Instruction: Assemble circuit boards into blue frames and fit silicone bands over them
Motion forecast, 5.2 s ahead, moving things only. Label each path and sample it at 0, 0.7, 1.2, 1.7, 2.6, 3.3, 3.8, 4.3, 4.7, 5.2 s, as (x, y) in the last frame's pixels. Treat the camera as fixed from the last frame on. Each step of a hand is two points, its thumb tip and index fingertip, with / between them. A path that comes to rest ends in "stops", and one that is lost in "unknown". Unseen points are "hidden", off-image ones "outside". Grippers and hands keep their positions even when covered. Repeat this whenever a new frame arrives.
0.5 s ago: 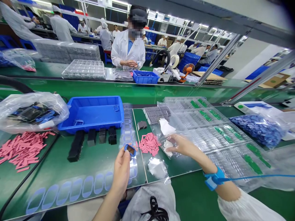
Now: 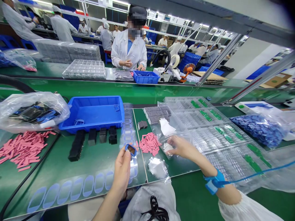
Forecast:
blue watch frame with screen: (131, 150) (131, 150) (131, 150) (131, 150) (151, 199) (148, 216) (125, 212) outside hidden outside
stack of white backlight plates: (168, 149) (187, 154) (159, 139) (140, 129) (144, 127) stops
single white backlight plate: hidden hidden hidden hidden (159, 180) (153, 197) (136, 196) outside outside outside
left hand: (128, 150)/(132, 145) (128, 150)/(131, 145) (128, 150)/(131, 145) (127, 150)/(131, 145) (144, 196)/(158, 188) (141, 211)/(152, 206) (117, 205)/(132, 202) outside unknown
right hand: (166, 146)/(168, 144) (186, 153)/(185, 156) (137, 130)/(136, 130) (137, 132)/(135, 127) (160, 190)/(152, 171) (160, 202)/(159, 209) (161, 184)/(156, 181) outside outside outside

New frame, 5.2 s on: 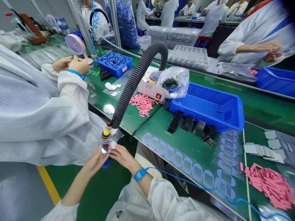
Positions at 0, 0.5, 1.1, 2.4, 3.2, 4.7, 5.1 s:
blue watch frame with screen: (105, 149) (80, 157) (119, 164) (267, 212) (290, 220) (248, 206) outside
single white backlight plate: (113, 145) (100, 145) (145, 201) outside outside (247, 203) outside
left hand: (104, 148)/(107, 144) (78, 159)/(83, 147) (118, 162)/(121, 157) (253, 202)/(258, 194) outside/(272, 198) (241, 194)/(240, 190) (270, 212)/(271, 207)
right hand: (113, 144)/(109, 144) (103, 142)/(98, 144) (153, 219)/(134, 198) outside outside outside/(294, 192) outside

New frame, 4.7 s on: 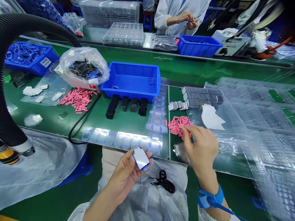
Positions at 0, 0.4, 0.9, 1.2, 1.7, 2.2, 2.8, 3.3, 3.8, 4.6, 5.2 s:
blue watch frame with screen: (142, 160) (150, 165) (150, 167) (151, 167) (153, 162) (153, 165) (154, 164) (150, 170) (151, 168) (133, 154) (137, 156)
single white backlight plate: (141, 158) (149, 163) (150, 165) (150, 165) (153, 161) (154, 164) (154, 164) (149, 169) hidden hidden hidden
pink connector strip: hidden (160, 172) (155, 176) (155, 177) (162, 168) (163, 169) (164, 168) (155, 167) hidden hidden hidden
left hand: (134, 154)/(143, 149) (142, 159)/(151, 153) (143, 162)/(153, 156) (144, 163)/(152, 156) (148, 163)/(152, 152) (147, 170)/(149, 152) (141, 167)/(150, 150) (143, 179)/(156, 173) (150, 175)/(154, 165) (132, 151)/(137, 149) (134, 151)/(140, 150)
right hand: (185, 130)/(184, 131) (172, 171)/(164, 172) (167, 171)/(158, 172) (165, 180)/(159, 170) (164, 183)/(156, 178) (162, 176)/(162, 158) (159, 173)/(161, 160) (152, 175)/(155, 168) (149, 192)/(156, 155) (166, 172)/(164, 155) (165, 176)/(156, 161)

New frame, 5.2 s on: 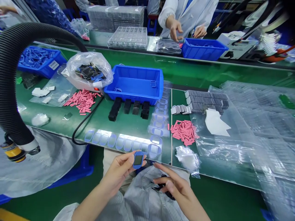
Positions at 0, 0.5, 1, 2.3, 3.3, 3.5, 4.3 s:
blue watch frame with screen: (138, 160) (155, 150) (164, 152) (17, 216) (48, 164) (64, 167) (130, 157)
blue-rimmed clear lens cover: hidden hidden hidden (42, 167) (64, 169) (77, 173) (160, 158)
left hand: (134, 155)/(141, 153) (153, 146)/(159, 144) (163, 149)/(167, 144) (8, 216)/(18, 205) (43, 168)/(46, 158) (63, 167)/(66, 157) (124, 152)/(135, 149)
right hand: (166, 181)/(157, 165) (173, 172)/(169, 159) (167, 153)/(162, 144) (40, 160)/(33, 164) (64, 165)/(62, 167) (76, 170)/(74, 171) (167, 158)/(153, 153)

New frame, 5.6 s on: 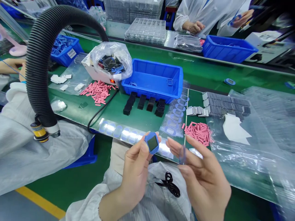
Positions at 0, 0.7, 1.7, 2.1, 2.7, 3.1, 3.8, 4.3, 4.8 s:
blue watch frame with screen: (152, 143) (156, 152) (164, 148) (180, 167) (194, 165) (201, 166) (206, 164) (217, 174) (203, 168)
blue-rimmed clear lens cover: (183, 153) (161, 159) (166, 151) (181, 170) (194, 167) (202, 168) (208, 167) (219, 177) (204, 171)
left hand: (146, 141)/(154, 136) (152, 158)/(156, 147) (158, 152)/(165, 149) (174, 172)/(177, 163) (186, 164)/(199, 165) (186, 161)/(205, 166) unknown
right hand: (176, 162)/(185, 139) (161, 161)/(170, 144) (165, 157)/(173, 146) (179, 165)/(180, 164) (196, 169)/(199, 167) (182, 169)/(200, 154) (206, 163)/(206, 152) (233, 181)/(214, 169) (211, 175)/(208, 169)

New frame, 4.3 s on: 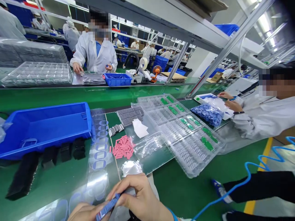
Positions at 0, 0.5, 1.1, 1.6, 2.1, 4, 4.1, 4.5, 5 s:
blue watch frame with screen: (108, 207) (102, 209) (103, 204) (109, 212) (102, 213) hidden hidden hidden (135, 197)
single white backlight plate: hidden hidden hidden (110, 206) (104, 211) hidden hidden hidden (135, 196)
pink connector strip: hidden hidden hidden hidden outside hidden hidden hidden (140, 206)
blue-rimmed clear lens cover: (110, 210) (103, 212) (104, 207) (109, 216) hidden hidden hidden hidden hidden
right hand: (114, 205)/(111, 200) (109, 210)/(107, 206) (102, 205)/(107, 194) (119, 203)/(110, 204) (111, 205)/(109, 196) (178, 147)/(176, 150) (196, 137)/(198, 137) (207, 142)/(208, 142) (160, 161)/(157, 162)

